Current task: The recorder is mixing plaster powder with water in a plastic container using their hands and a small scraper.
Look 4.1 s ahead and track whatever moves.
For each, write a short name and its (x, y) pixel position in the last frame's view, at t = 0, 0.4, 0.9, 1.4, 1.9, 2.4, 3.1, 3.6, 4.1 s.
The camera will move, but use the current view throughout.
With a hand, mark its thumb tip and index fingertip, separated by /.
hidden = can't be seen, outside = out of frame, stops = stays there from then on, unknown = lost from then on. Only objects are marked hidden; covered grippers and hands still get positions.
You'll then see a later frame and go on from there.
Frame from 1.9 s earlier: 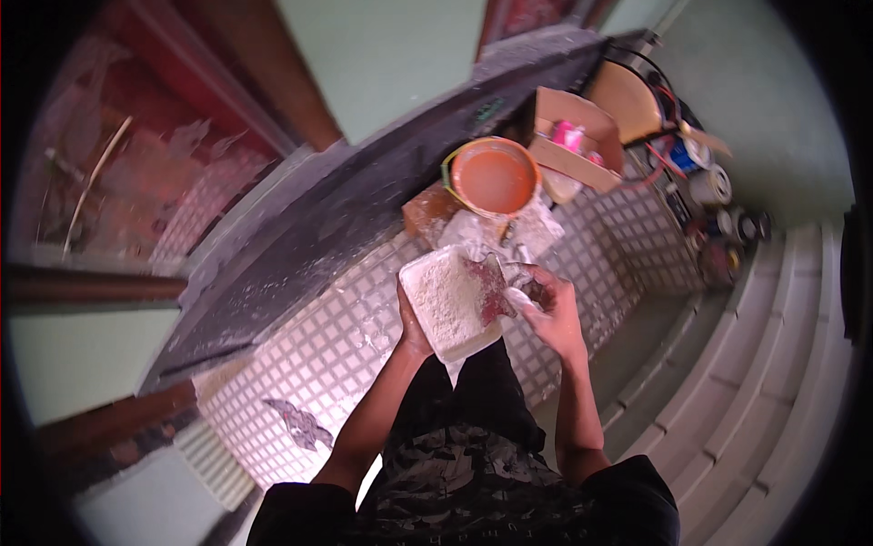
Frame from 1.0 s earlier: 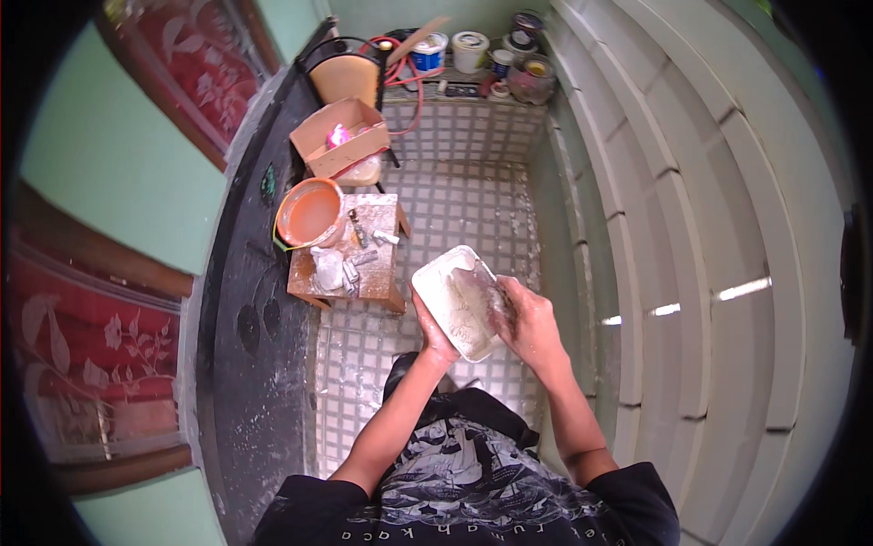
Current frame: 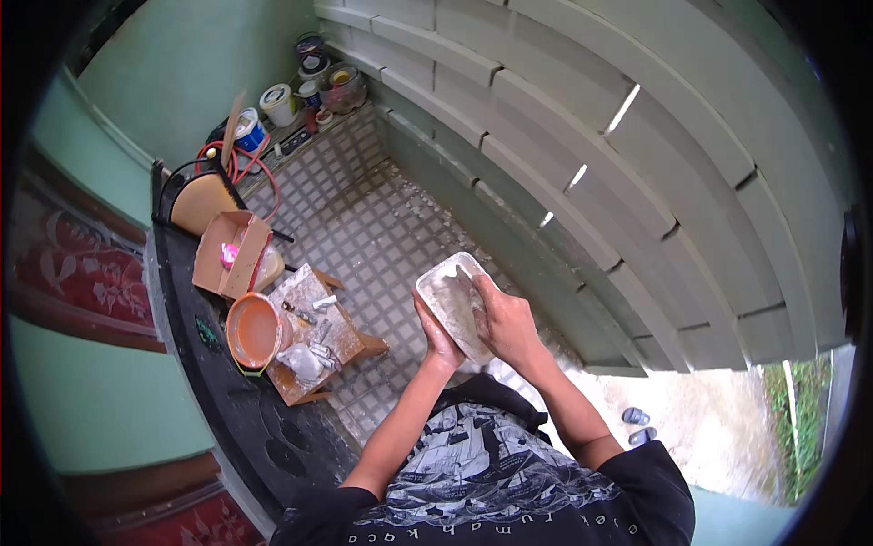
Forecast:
white rectangular plastic container: (457, 303) (463, 320) (453, 325) (461, 308) (494, 296) (493, 294) (490, 304) (486, 303) (484, 300)
small metal scraper: (469, 300) (479, 310) (463, 318) (482, 300) (520, 285) (515, 286) (524, 299) (494, 308) (498, 299)
left hand: (411, 292)/(452, 270) (416, 300)/(463, 284) (407, 300)/(454, 287) (414, 287)/(461, 270) (448, 276)/(492, 260) (447, 276)/(490, 260) (440, 284)/(484, 268) stops
right hand: (478, 315)/(477, 282) (488, 332)/(493, 302) (466, 337)/(472, 306) (491, 315)/(495, 285) (524, 307)/(536, 270) (520, 309)/(532, 276) (526, 316)/(534, 288) (499, 331)/(503, 300) (510, 321)/(515, 287)

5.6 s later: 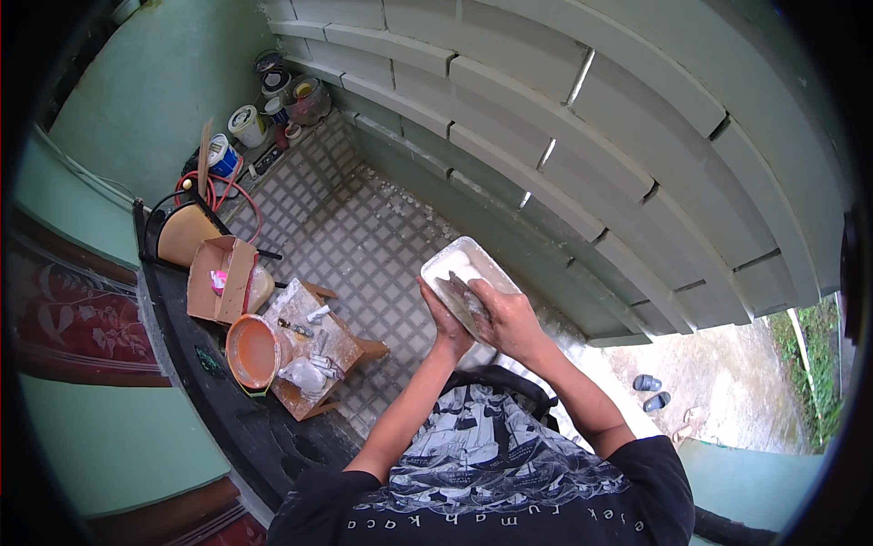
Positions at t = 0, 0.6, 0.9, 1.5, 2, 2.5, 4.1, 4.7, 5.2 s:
small metal scraper: (467, 298) (484, 276) (471, 283) (501, 270) (472, 286) (478, 278) (478, 275) stops
right hand: (477, 315)/(471, 285) (491, 301)/(489, 271) (482, 307)/(481, 276) (505, 288)/(502, 256) (480, 308)/(477, 279) (489, 297)/(486, 267) (486, 295)/(482, 266) (486, 298)/(479, 263) (495, 297)/(506, 278)

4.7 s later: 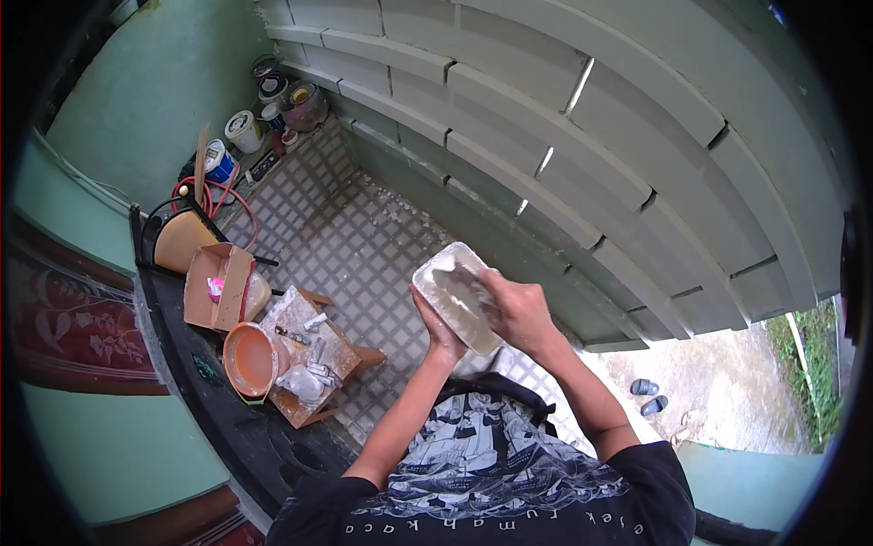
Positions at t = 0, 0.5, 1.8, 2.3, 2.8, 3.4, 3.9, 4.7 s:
white rectangular plastic container: (458, 296) (455, 296) (461, 301) (459, 302) (476, 304) (464, 302) stops
small metal scraper: (469, 288) (472, 286) (477, 300) (494, 287) (494, 284) (481, 296) (470, 301) (495, 282)
left hand: (408, 287)/(447, 265) (402, 287)/(445, 262) (406, 294)/(448, 271) (404, 294)/(444, 268) (421, 299)/(459, 272) (410, 300)/(444, 272) stops
right hand: (486, 309)/(479, 276) (496, 308)/(507, 290) (507, 315)/(503, 297) (514, 308)/(516, 288) (507, 304)/(501, 271) (498, 313)/(488, 282) (488, 318)/(479, 284) (507, 304)/(506, 269)

